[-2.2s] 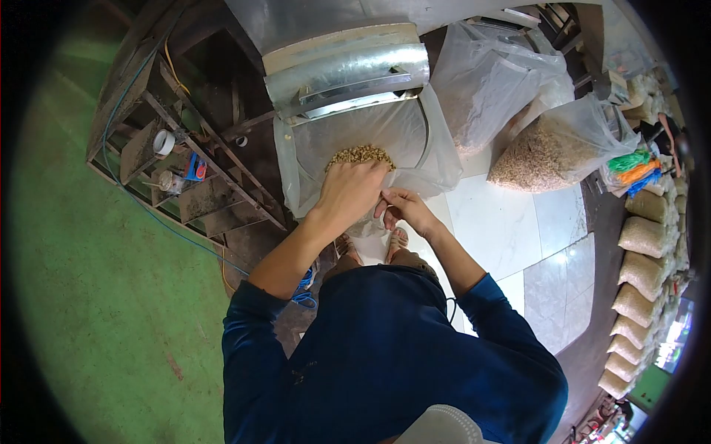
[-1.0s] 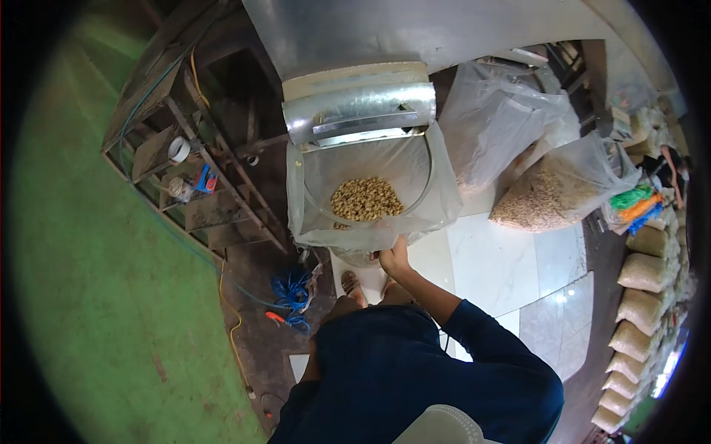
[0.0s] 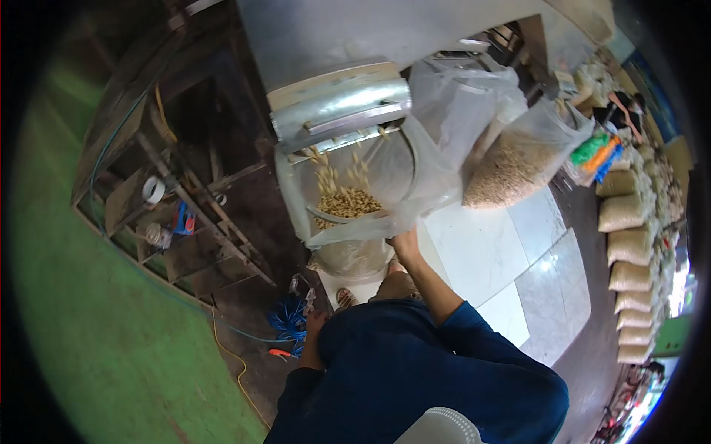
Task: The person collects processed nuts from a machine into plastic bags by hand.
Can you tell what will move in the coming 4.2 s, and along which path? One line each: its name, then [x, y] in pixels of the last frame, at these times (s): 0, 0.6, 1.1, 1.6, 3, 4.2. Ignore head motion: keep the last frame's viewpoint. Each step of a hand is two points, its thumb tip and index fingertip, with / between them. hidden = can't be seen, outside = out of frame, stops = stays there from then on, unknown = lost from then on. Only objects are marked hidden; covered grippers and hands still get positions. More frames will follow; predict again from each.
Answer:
clear plastic bag of cashews: [358, 194] [368, 189] [370, 183] [364, 189] stops
handful of cashews: hidden hidden [328, 180] [331, 171] [333, 172] [348, 168]
left hand: [326, 312]/[323, 312] [311, 162]/[328, 157] [305, 174]/[322, 166] [313, 170]/[325, 160] [315, 166]/[327, 158] [350, 162]/[348, 155]

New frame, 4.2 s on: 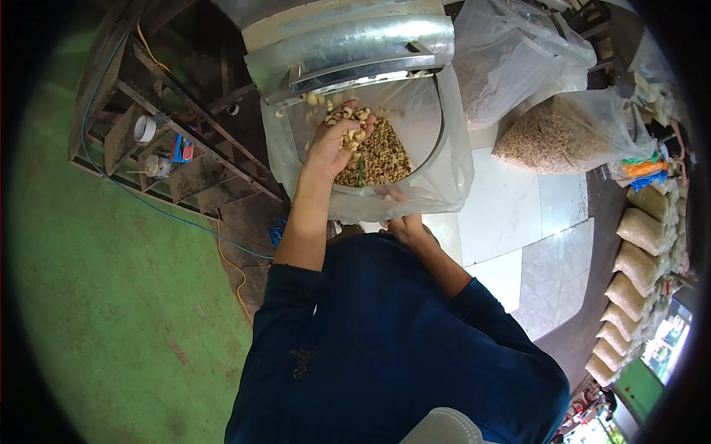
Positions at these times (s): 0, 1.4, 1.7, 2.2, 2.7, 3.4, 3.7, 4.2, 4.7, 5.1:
handful of cashews: [351, 125] [333, 127] [338, 116] [338, 120] [336, 120] [347, 121] [338, 116] [336, 122] [340, 122] [334, 121]
left hand: [355, 120]/[355, 107] [296, 117]/[322, 104] [300, 117]/[330, 99] [312, 108]/[332, 99] [321, 110]/[336, 99] [332, 106]/[340, 106] [330, 107]/[337, 108] [327, 108]/[337, 108] [334, 108]/[340, 109] [321, 111]/[334, 107]

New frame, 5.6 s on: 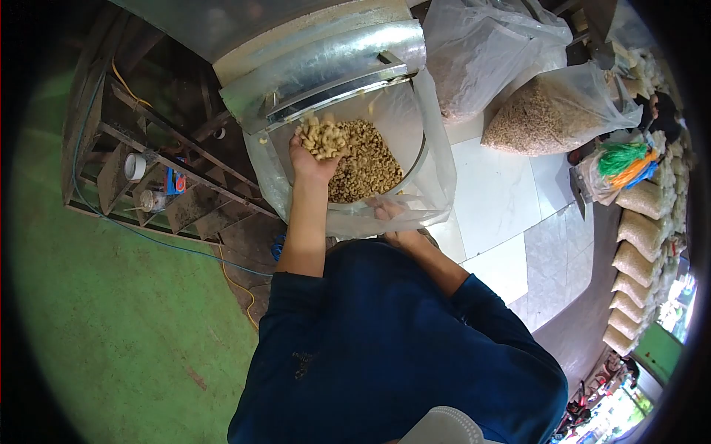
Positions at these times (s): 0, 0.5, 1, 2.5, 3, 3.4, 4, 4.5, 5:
handful of cashews: [322, 138] [318, 139] [321, 140] [309, 129] [317, 131] [316, 137] stops

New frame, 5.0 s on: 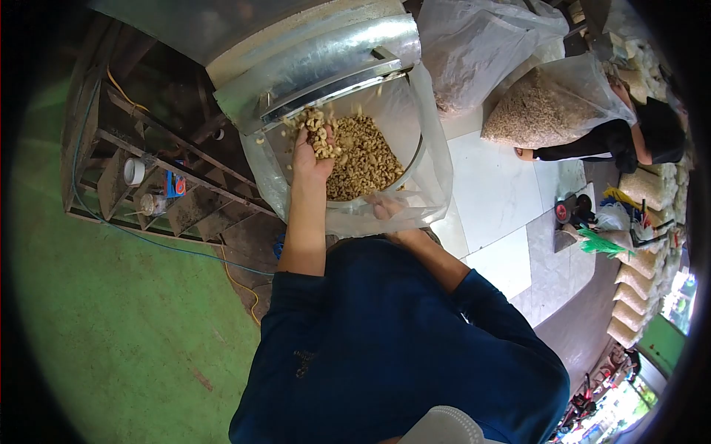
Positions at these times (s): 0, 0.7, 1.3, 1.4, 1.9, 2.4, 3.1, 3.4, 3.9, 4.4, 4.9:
clear plastic bag of cashews: [358, 160] [357, 159] [358, 159] [358, 158] [357, 158] [370, 152] [368, 150] [368, 151] [359, 154] [349, 161] [349, 161]
left hand: [307, 127]/[316, 120] [301, 130]/[309, 119] [293, 133]/[306, 129] [295, 133]/[306, 129] [304, 130]/[309, 128] [297, 130]/[314, 118] [300, 125]/[321, 111] [295, 132]/[314, 118] [300, 130]/[315, 119] [306, 141]/[308, 133] [267, 214]/[229, 194]
right hand: [374, 209]/[369, 198] [375, 210]/[370, 200] [374, 210]/[368, 199] [374, 210]/[368, 199] [373, 215]/[367, 203] [377, 214]/[369, 197] [386, 214]/[379, 205] [385, 216]/[377, 203] [381, 214]/[374, 203] [391, 250]/[379, 235] [455, 150]/[462, 119]

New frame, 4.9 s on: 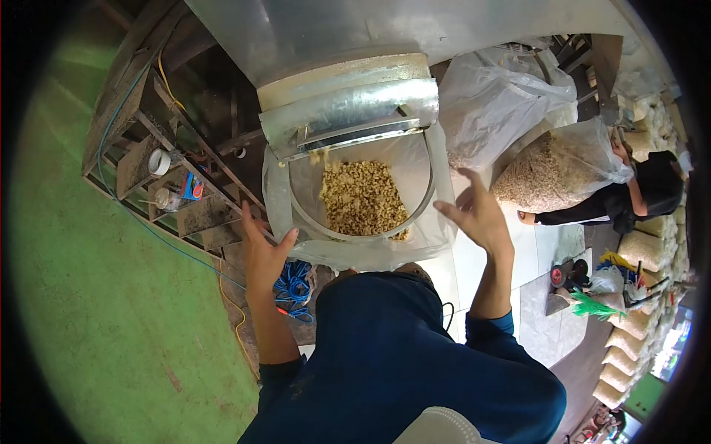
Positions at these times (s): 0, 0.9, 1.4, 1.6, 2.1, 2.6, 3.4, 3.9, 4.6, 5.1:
clear plastic bag of cashews: [362, 200] [358, 203] [368, 230] [390, 227] [352, 223] [338, 219] [348, 215] [375, 203] [374, 217] [346, 217]
left hand: [285, 229]/[256, 204] [358, 262]/[355, 234] [360, 317]/[367, 311] [399, 306]/[408, 301] [357, 315]/[357, 297] [271, 155]/[265, 137] [273, 164]/[272, 160] [349, 290]/[355, 255] [361, 303]/[368, 297] [363, 265]/[363, 252]
right hand: [453, 200]/[463, 175] [407, 264]/[395, 235] [397, 314]/[397, 310] [446, 311]/[445, 310] [405, 313]/[403, 304] [370, 300]/[369, 290] [381, 296]/[372, 285] [412, 283]/[411, 277] [413, 290]/[410, 289] [405, 273]/[395, 266]

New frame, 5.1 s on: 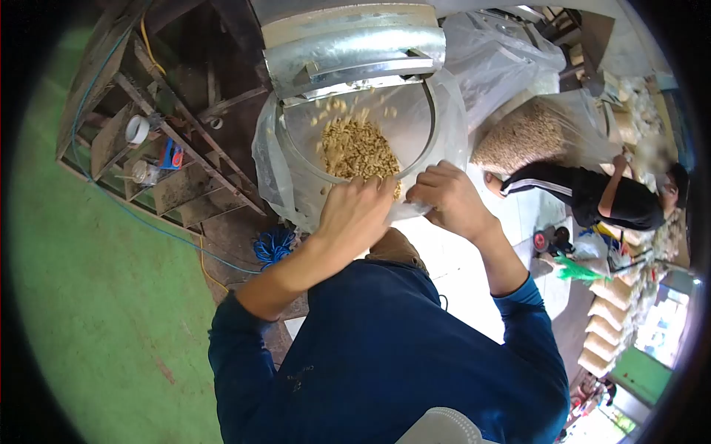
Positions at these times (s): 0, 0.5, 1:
clear plastic bag of cashews: [360, 153] [377, 146] [398, 142]
left hand: [384, 201]/[385, 185] [390, 183]/[394, 173] [405, 182]/[401, 175]
right hand: [427, 209]/[419, 201] [398, 206]/[384, 205] [406, 189]/[390, 194]

